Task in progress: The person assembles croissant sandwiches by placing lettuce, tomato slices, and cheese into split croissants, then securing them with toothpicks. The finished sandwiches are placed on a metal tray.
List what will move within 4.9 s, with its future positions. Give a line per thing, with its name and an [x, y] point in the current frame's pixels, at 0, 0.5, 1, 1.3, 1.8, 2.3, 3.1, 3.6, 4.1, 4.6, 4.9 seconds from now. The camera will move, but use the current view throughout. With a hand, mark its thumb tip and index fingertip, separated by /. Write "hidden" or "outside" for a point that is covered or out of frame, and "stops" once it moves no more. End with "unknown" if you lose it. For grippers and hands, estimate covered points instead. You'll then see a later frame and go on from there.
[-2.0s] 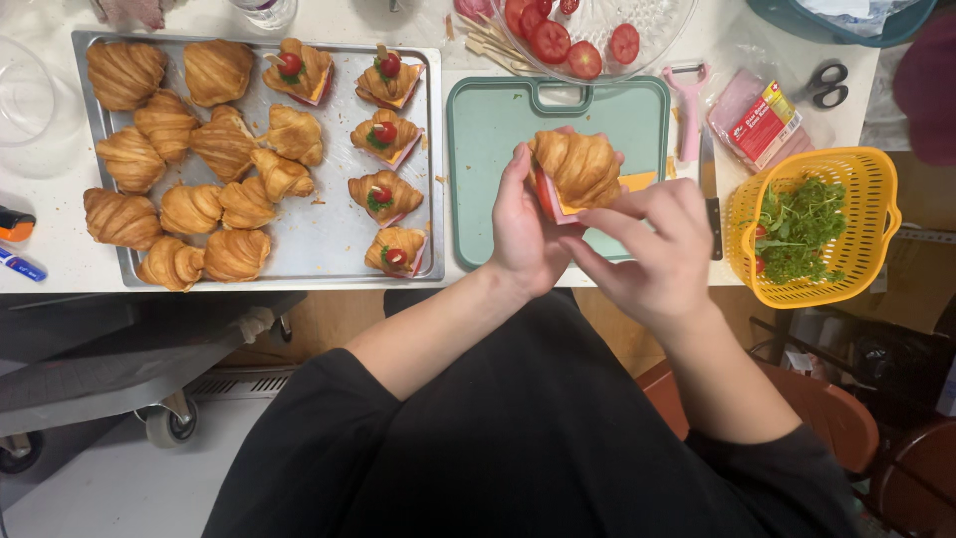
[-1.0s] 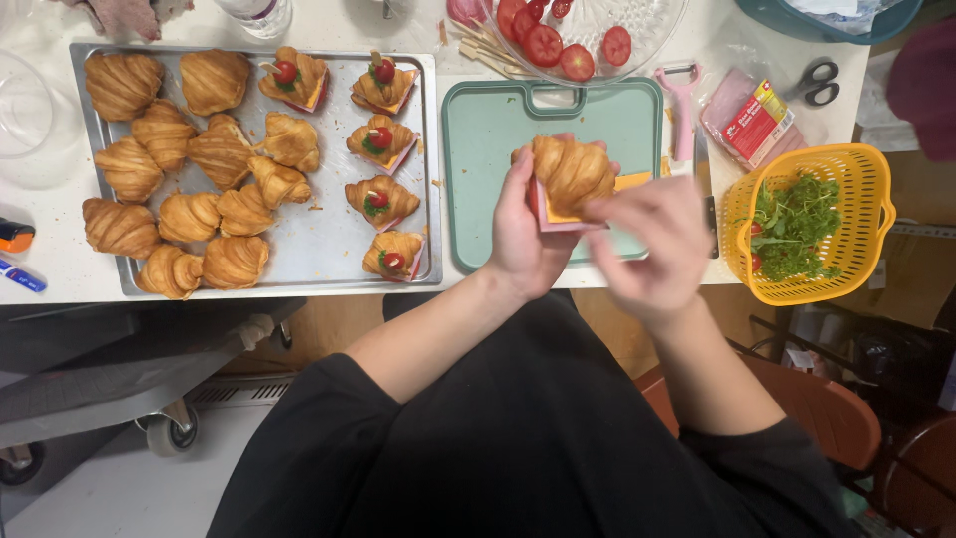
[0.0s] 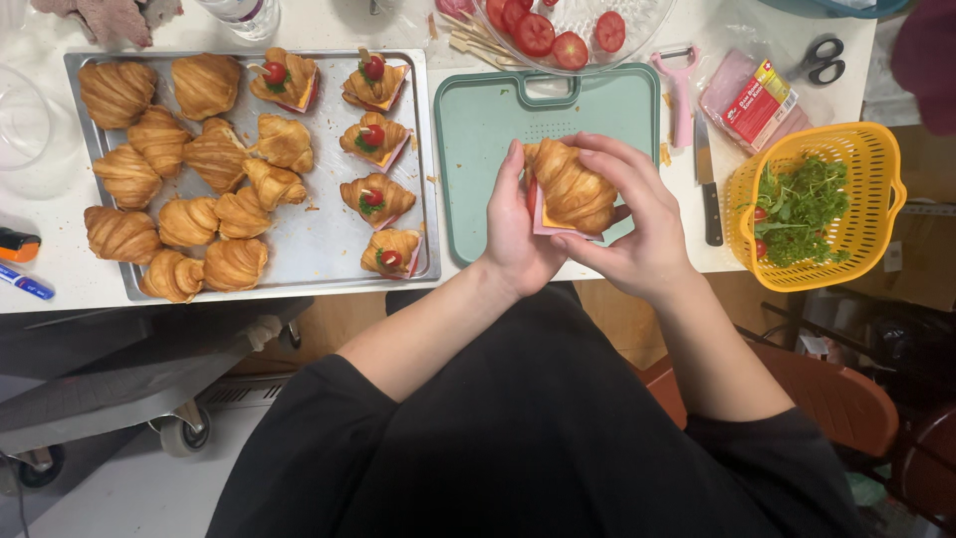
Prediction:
ham and cheese croissant sandwich: [571, 187] [568, 190] [569, 187] [562, 189] [569, 148] [566, 148] [563, 155] [561, 162] [563, 168] stops
left hand: [511, 142]/[582, 134] [513, 141]/[588, 139] [523, 144]/[585, 141] [518, 146]/[566, 144] [500, 131]/[567, 104] [491, 133]/[574, 110] [485, 138]/[567, 108] [483, 140]/[564, 113] [503, 140]/[567, 118] [553, 194]/[580, 124] [550, 194]/[580, 126]
right hand: [552, 241]/[582, 155] [574, 272]/[593, 154] [557, 243]/[576, 167] [555, 256]/[574, 162] [567, 209]/[599, 126] [567, 211]/[599, 125] [616, 190]/[628, 177] [610, 196]/[623, 184] [626, 186]/[640, 161] [580, 203]/[597, 147] [577, 221]/[592, 149]

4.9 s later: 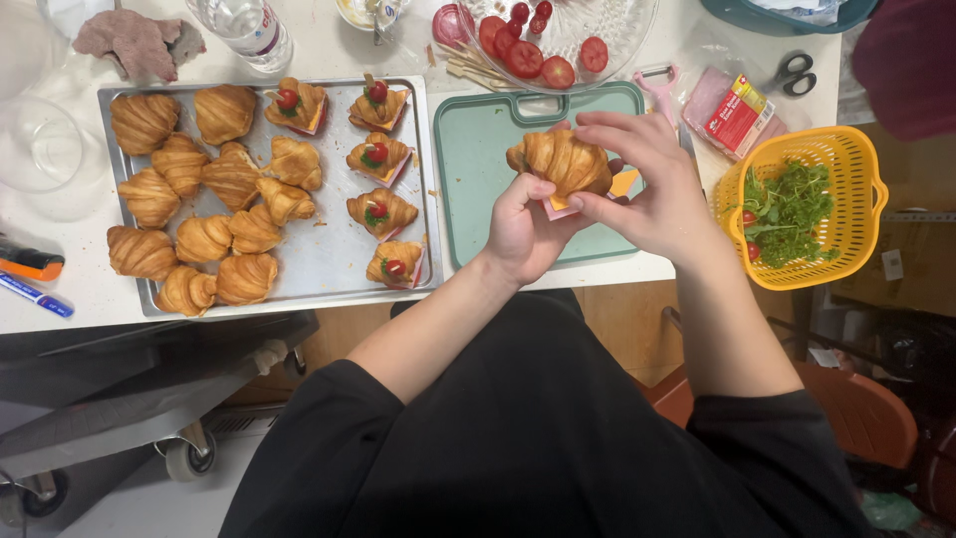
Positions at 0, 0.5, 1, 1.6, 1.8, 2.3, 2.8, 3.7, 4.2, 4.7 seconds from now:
ham and cheese croissant sandwich: [560, 164] [561, 167] [553, 171] [530, 187] [533, 192] [553, 197] [501, 215] [352, 219] [478, 205] [546, 181]
left hand: [547, 183]/[571, 123] [544, 181]/[573, 122] [515, 143]/[563, 130] [498, 166]/[529, 157] [505, 169]/[536, 161] [525, 179]/[549, 170] [466, 208]/[486, 189] [313, 204]/[343, 186] [449, 183]/[478, 176] [530, 174]/[544, 154]
right hand: [573, 206]/[582, 136] [581, 202]/[582, 144] [561, 205]/[561, 146] [640, 202]/[648, 177] [668, 208]/[675, 193] [666, 204]/[667, 193] [593, 215]/[589, 205] [457, 226]/[457, 215] [622, 221]/[625, 209] [593, 180]/[568, 191]

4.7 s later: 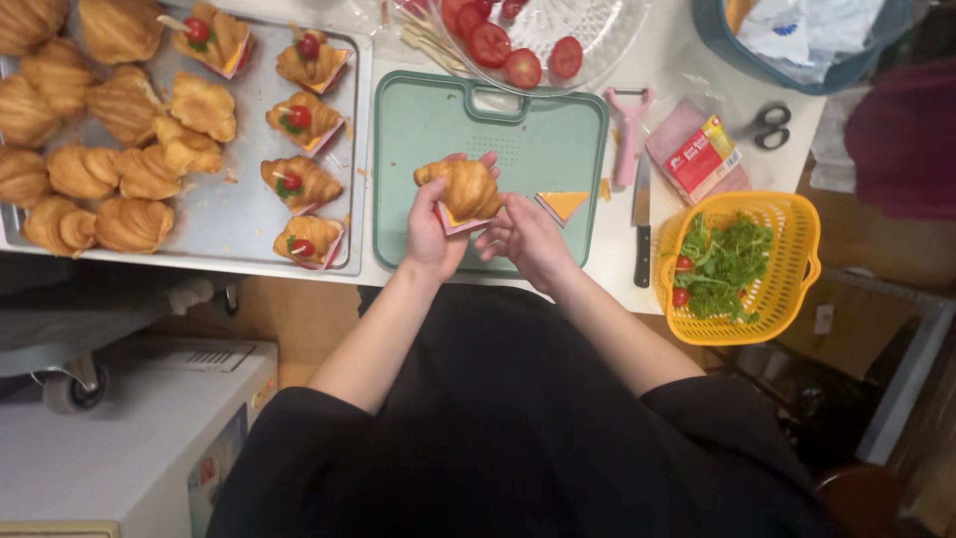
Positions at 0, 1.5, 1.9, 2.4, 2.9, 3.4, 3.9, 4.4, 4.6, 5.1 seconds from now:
ham and cheese croissant sandwich: [460, 190] [426, 169] [428, 170] stops
left hand: [441, 179]/[465, 158] [407, 206]/[393, 168] [408, 203]/[395, 166] [408, 203]/[398, 168] [404, 199]/[398, 170] [414, 208]/[400, 160] [412, 208]/[400, 164] [407, 198]/[402, 169] [415, 211]/[403, 158] [412, 202]/[406, 166]
right hand: [513, 198]/[488, 202] [458, 168]/[463, 174] [457, 175]/[457, 182] [455, 179]/[455, 185] [465, 160]/[465, 159] [459, 177]/[446, 146] [458, 172]/[446, 147] [458, 169]/[449, 155] [456, 179]/[449, 145] [461, 184]/[446, 155]

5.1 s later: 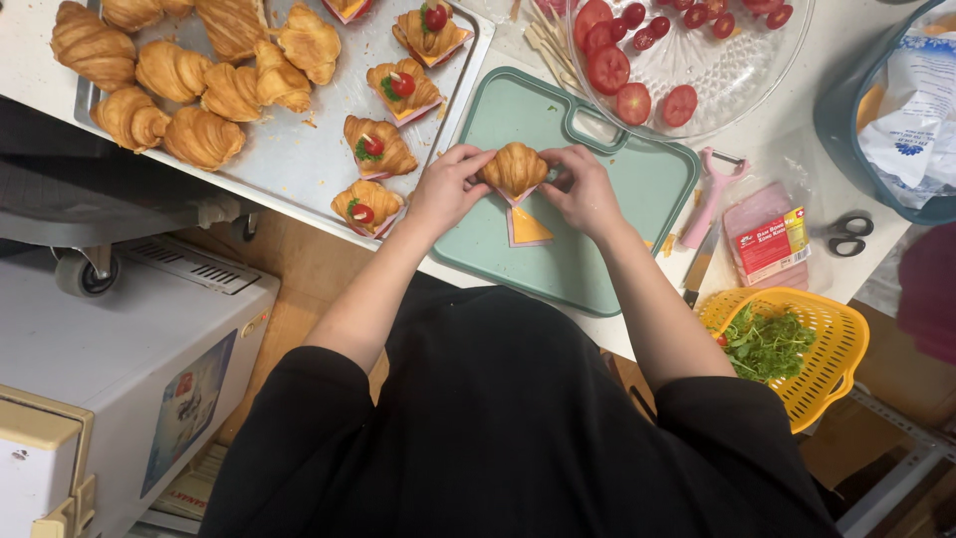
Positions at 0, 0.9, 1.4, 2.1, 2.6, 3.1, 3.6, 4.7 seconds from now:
red cherry tomato: hidden hidden hidden [691, 29] [582, 204] [637, 313] [712, 354] hidden
left hand: [488, 190]/[496, 153] [493, 183]/[493, 148] [505, 181]/[510, 149] [533, 196]/[543, 161] [567, 229]/[584, 206] [635, 316]/[637, 314] [714, 357]/[729, 349] [809, 376]/[803, 362]
right hand: [542, 189]/[538, 156] [597, 139]/[610, 110] [690, 32]/[705, 0] [677, 48]/[691, 25] [579, 224]/[587, 204] [726, 366]/[737, 360] [805, 337]/[806, 332] [794, 369]/[793, 368]

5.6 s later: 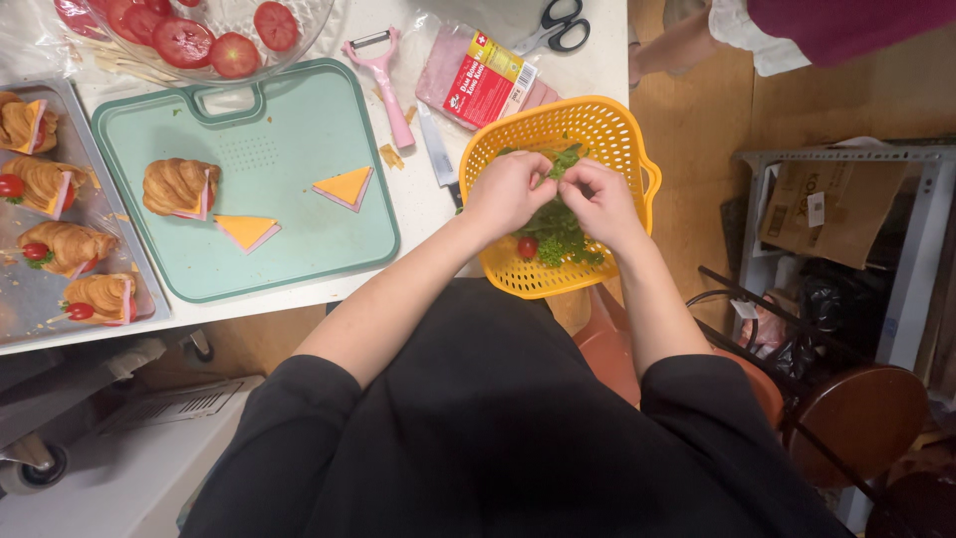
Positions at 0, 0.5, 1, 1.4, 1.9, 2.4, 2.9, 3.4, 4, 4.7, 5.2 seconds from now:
red cherry tomato: hidden hidden hidden [463, 194] [416, 239] [333, 275] [207, 287] [129, 290] [125, 283] [121, 276] [119, 273]
small green parsley sprig: [562, 164] [558, 179] [528, 166] [514, 194] [458, 213] [375, 239] [262, 250] [182, 243] [166, 250] [159, 258] [185, 235]
left hand: [553, 188]/[544, 175] [554, 194]/[548, 180] [517, 158]/[523, 161] [507, 189]/[507, 188] [450, 231]/[454, 218] [360, 256]/[364, 251] [237, 273]/[235, 258] [156, 272]/[150, 256] [145, 256]/[164, 249] [142, 263]/[160, 258] [134, 256]/[158, 250]
right hand: [561, 186]/[567, 189] [567, 189]/[568, 189] [575, 172]/[569, 173] [522, 210]/[525, 195] [474, 217]/[470, 212] [395, 238]/[394, 227] [285, 245]/[282, 249] [224, 242]/[218, 237] [190, 248]/[185, 246] [175, 261]/[173, 254] [197, 238]/[186, 237]

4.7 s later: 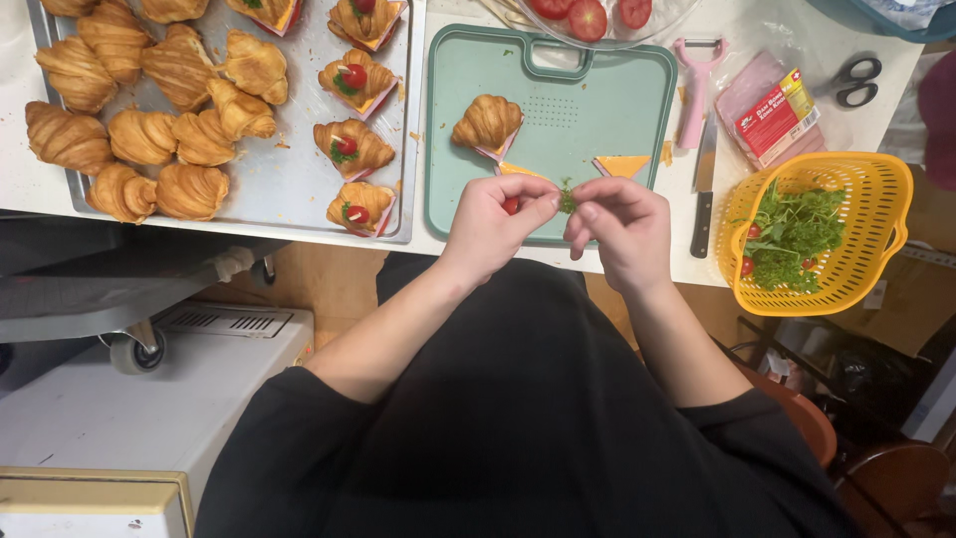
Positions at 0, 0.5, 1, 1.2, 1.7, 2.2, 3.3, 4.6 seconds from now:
red cherry tomato: [511, 205] [509, 202] [505, 190] [505, 187] hidden hidden [457, 106] [487, 106]
small green parsley sprig: [566, 199] [580, 182] [559, 184] [551, 182] [516, 170] [495, 123] [491, 118] hidden
left hand: [557, 200]/[561, 198] [554, 192]/[559, 190] [546, 193]/[544, 196] [538, 197]/[533, 192] [511, 172]/[509, 168] [487, 125]/[482, 124] [468, 114]/[459, 71] [495, 124]/[484, 100]
right hand: [585, 207]/[578, 198] [593, 188]/[585, 184] [579, 190]/[573, 167] [555, 195]/[557, 167] [523, 175]/[523, 175] [503, 128]/[503, 129] [503, 115]/[508, 110] [495, 114]/[495, 98]

